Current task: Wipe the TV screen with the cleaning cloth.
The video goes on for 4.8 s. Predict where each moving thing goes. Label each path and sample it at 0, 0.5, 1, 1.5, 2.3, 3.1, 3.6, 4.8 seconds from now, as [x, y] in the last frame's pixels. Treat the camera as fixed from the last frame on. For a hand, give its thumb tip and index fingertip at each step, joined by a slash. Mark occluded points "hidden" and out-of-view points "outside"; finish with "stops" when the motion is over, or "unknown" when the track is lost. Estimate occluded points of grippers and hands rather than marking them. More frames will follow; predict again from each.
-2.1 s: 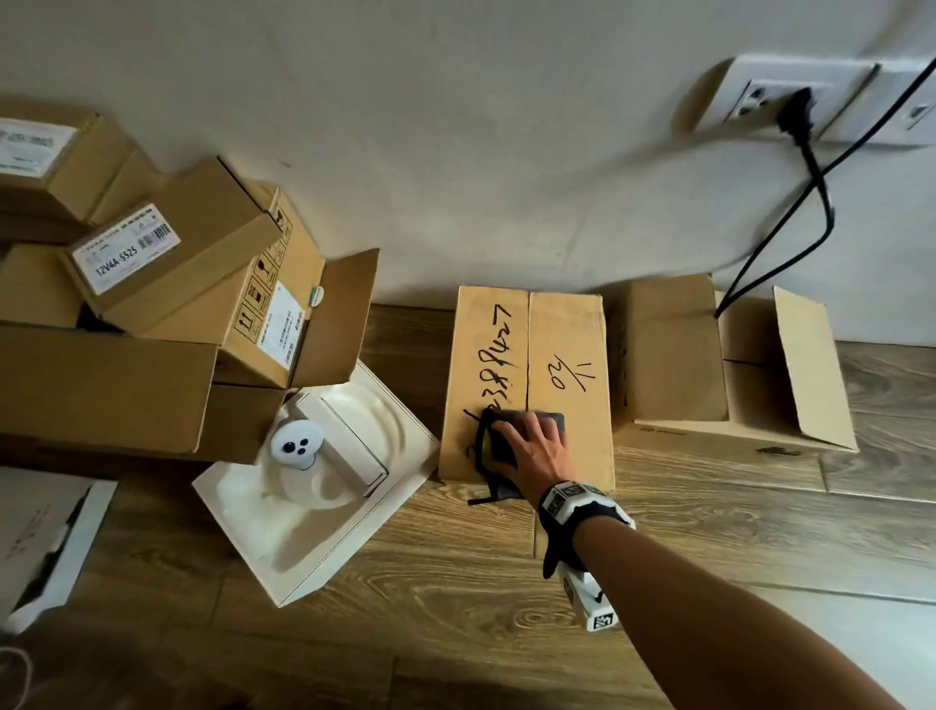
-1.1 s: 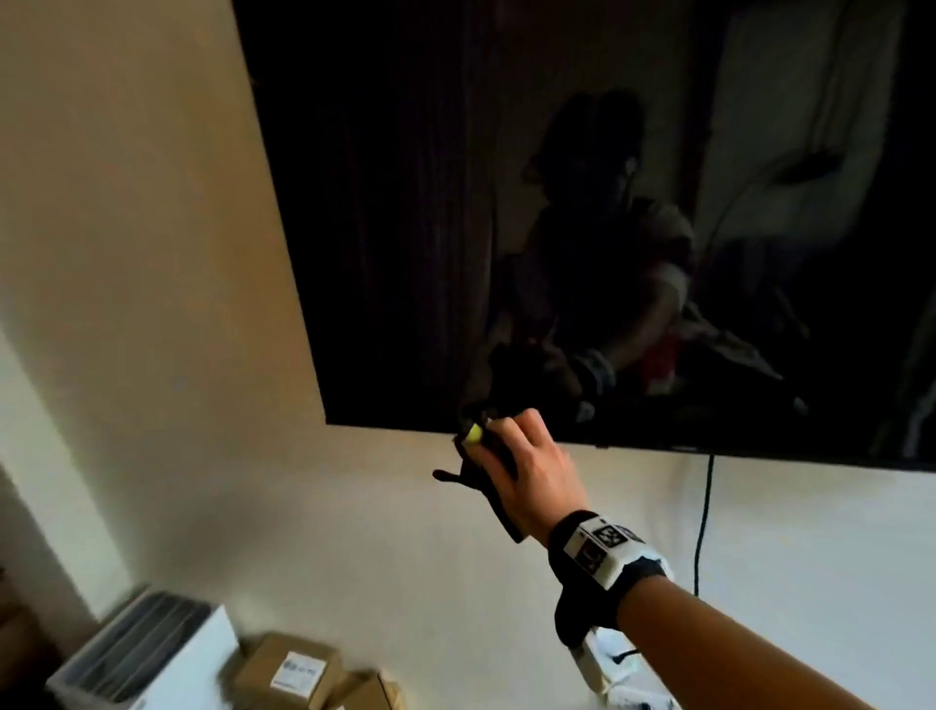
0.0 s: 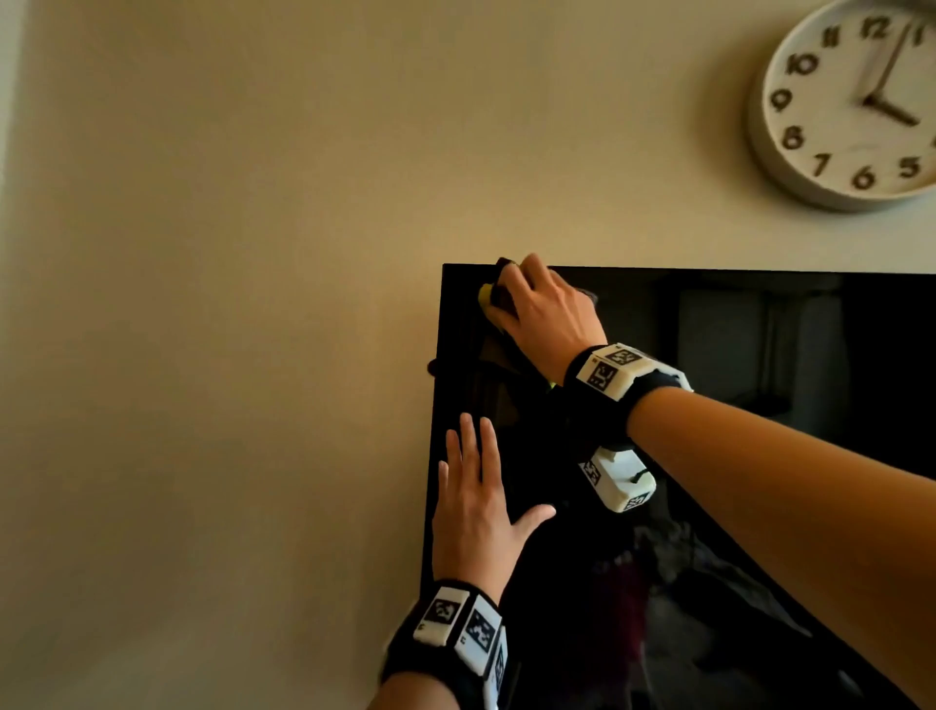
gray and yellow cleaning cloth: [512, 303] [507, 290] [580, 283] [675, 287] [769, 302] [897, 327] outside outside
left hand: [557, 511]/[486, 428] [551, 516]/[486, 442] [546, 505]/[483, 440] [622, 480]/[544, 417] [718, 499]/[625, 413] [893, 507]/[777, 409] [880, 508]/[775, 417] outside
right hand: [479, 321]/[495, 296] [480, 299]/[501, 271] [540, 300]/[565, 285] [636, 298]/[662, 286] [737, 313]/[762, 302] [871, 338]/[898, 319] outside outside

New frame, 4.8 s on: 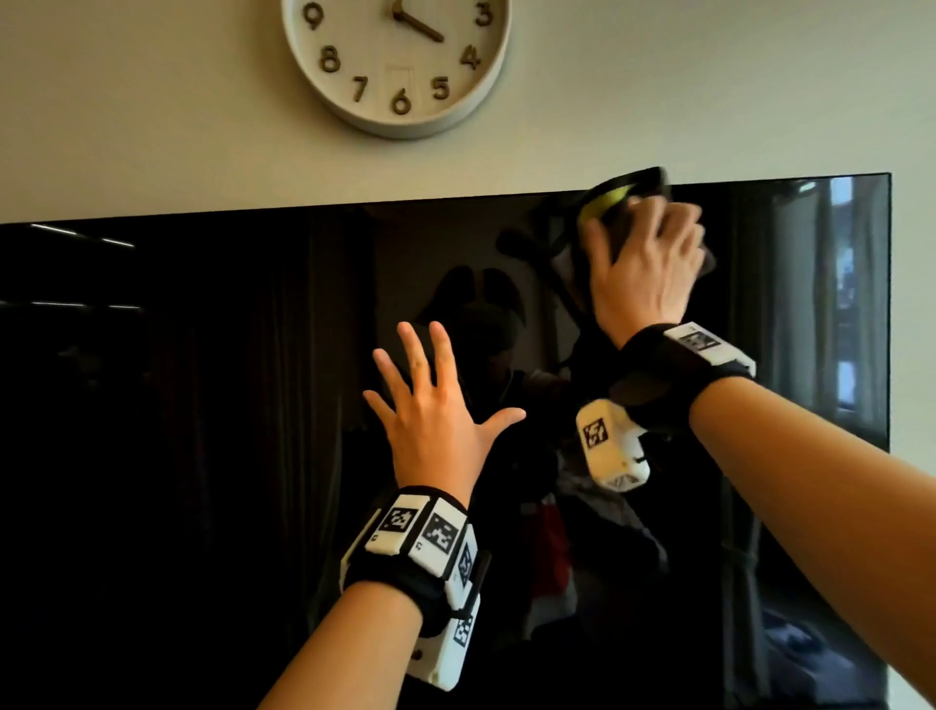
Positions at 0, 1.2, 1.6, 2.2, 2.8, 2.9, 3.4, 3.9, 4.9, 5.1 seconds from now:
gray and yellow cleaning cloth: [629, 220] [727, 236] [750, 236] [784, 284] [782, 351] [821, 344] [739, 346] [741, 335] [593, 336] [574, 343]
left hand: [525, 409]/[435, 328] [636, 408]/[559, 326] [652, 404]/[559, 327] [691, 458]/[615, 367] [681, 479]/[620, 379] [680, 487]/[619, 381] [586, 517]/[508, 414] [577, 515]/[507, 419] [459, 541]/[411, 435] [457, 541]/[411, 440]
right hand: [575, 240]/[613, 224] [700, 247]/[733, 225] [748, 236]/[779, 216] [771, 292]/[798, 267] [769, 360]/[792, 342] [801, 346]/[826, 335] [720, 349]/[744, 344] [715, 332]/[743, 333] [563, 334]/[601, 335] [548, 346]/[582, 335]

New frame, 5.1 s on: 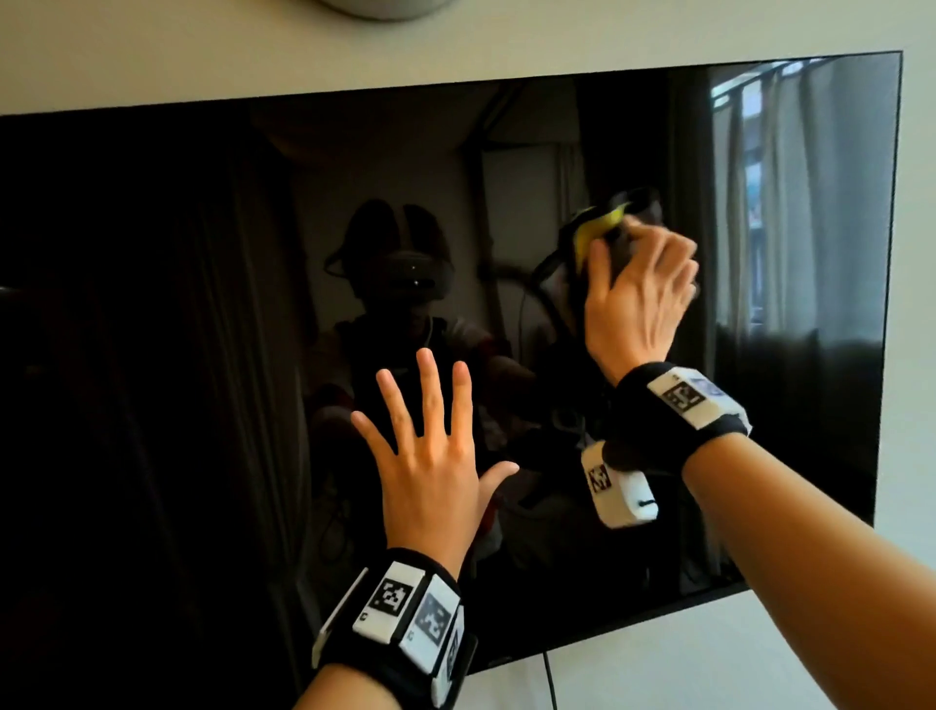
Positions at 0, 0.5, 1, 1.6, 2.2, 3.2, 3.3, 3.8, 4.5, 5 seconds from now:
gray and yellow cleaning cloth: [616, 249] [546, 278] [478, 278] [335, 290] [337, 283] [77, 332] [67, 347] outside outside outside
left hand: [512, 469]/[450, 373] [445, 489]/[359, 384] [427, 498]/[348, 395] [225, 527]/[123, 418] [203, 537]/[133, 435] [88, 603]/[7, 500] [91, 602]/[3, 499] [81, 672]/[8, 555] [79, 667]/[8, 566] [59, 691]/[7, 617]
right hand: [591, 253]/[620, 241] [533, 279]/[564, 262] [457, 282]/[491, 264] [300, 306]/[340, 278] [301, 282]/[348, 273] [31, 354]/[77, 318] [36, 351]/[79, 314] outside outside outside

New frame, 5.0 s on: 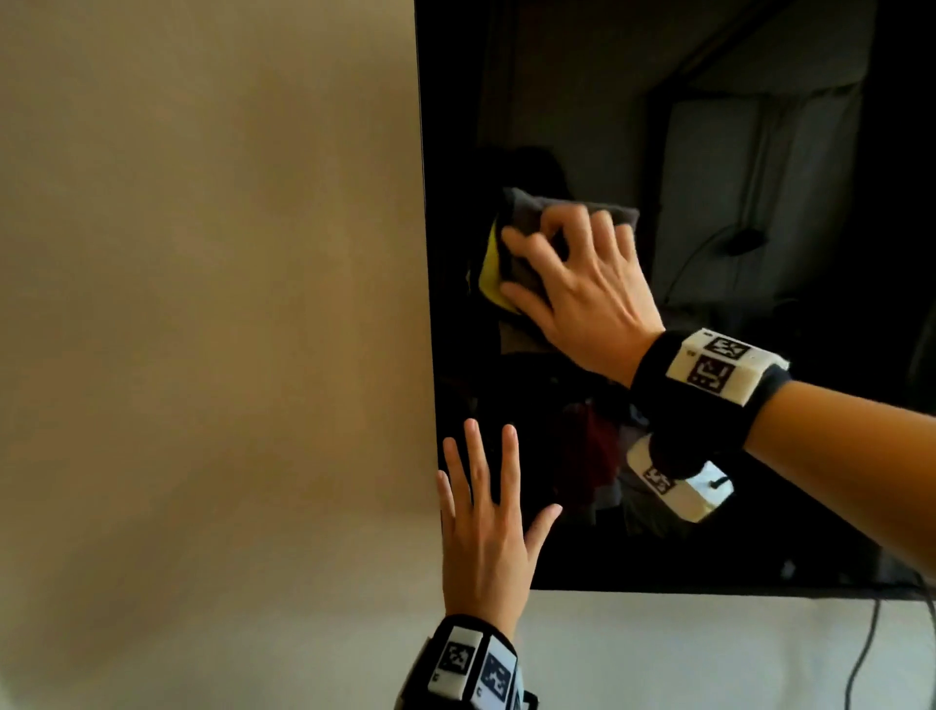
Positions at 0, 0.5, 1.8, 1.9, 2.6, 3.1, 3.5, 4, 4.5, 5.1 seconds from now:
gray and yellow cleaning cloth: [553, 255] [660, 238] [850, 303] [824, 328] outside outside outside outside outside outside
left hand: [558, 503]/[502, 434] [593, 502]/[504, 432] [705, 488]/[596, 414] [702, 488]/[593, 416] [856, 474]/[766, 370] [889, 474]/[791, 377] outside/[886, 348] outside/[872, 357] outside outside
right hand: [511, 270]/[523, 223] [603, 280]/[629, 235] [798, 321]/[846, 282] [802, 332]/[840, 288] outside outside outside outside outside outside

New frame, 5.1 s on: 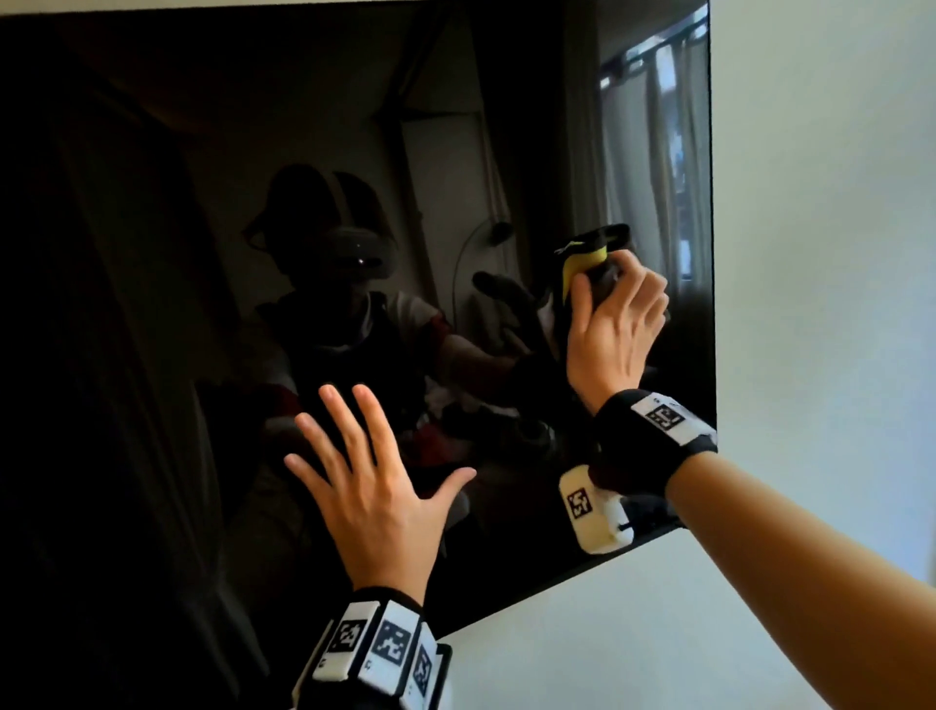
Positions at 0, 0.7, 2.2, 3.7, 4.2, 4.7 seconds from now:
gray and yellow cleaning cloth: [603, 277] [669, 277] [658, 444] [501, 480] [433, 476] [333, 528]
left hand: [470, 476]/[360, 397] [548, 461]/[460, 375] [574, 508]/[527, 425] [380, 615]/[287, 545] [281, 647]/[195, 574] [261, 663]/[180, 585]
right hand: [561, 296]/[590, 273] [648, 283]/[670, 267] [636, 453]/[657, 432] [482, 480]/[508, 461] [400, 492]/[430, 473] [313, 539]/[344, 511]

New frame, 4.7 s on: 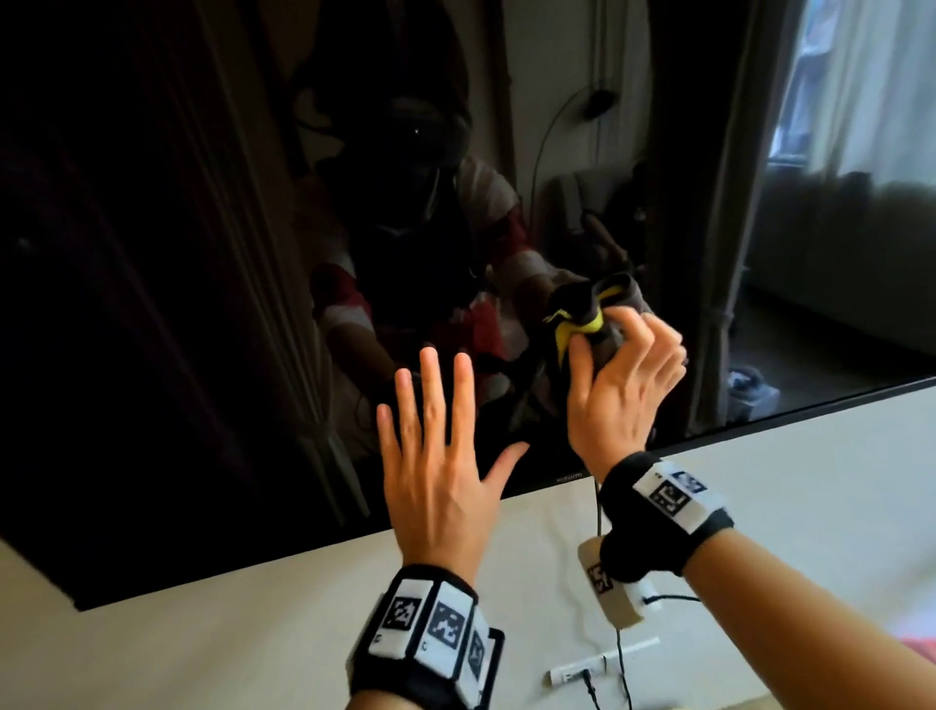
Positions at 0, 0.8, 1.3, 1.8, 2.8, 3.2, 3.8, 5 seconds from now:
gray and yellow cleaning cloth: [601, 326] [508, 310] [361, 363] [260, 381] [143, 408] [86, 491] [126, 498] [356, 463]
left hand: [518, 445]/[454, 363] [356, 462]/[244, 390] [265, 506]/[147, 427] [210, 516]/[100, 445] [124, 570]/outside [145, 579]/[97, 551] [98, 618]/[64, 582] [262, 540]/[214, 493]
right hand: [579, 336]/[614, 310] [478, 320]/[515, 297] [327, 379]/[358, 353] [234, 390]/[262, 360] [116, 433]/[137, 393] [55, 520]/[44, 480] [101, 523]/[81, 489] [329, 487]/[316, 462]

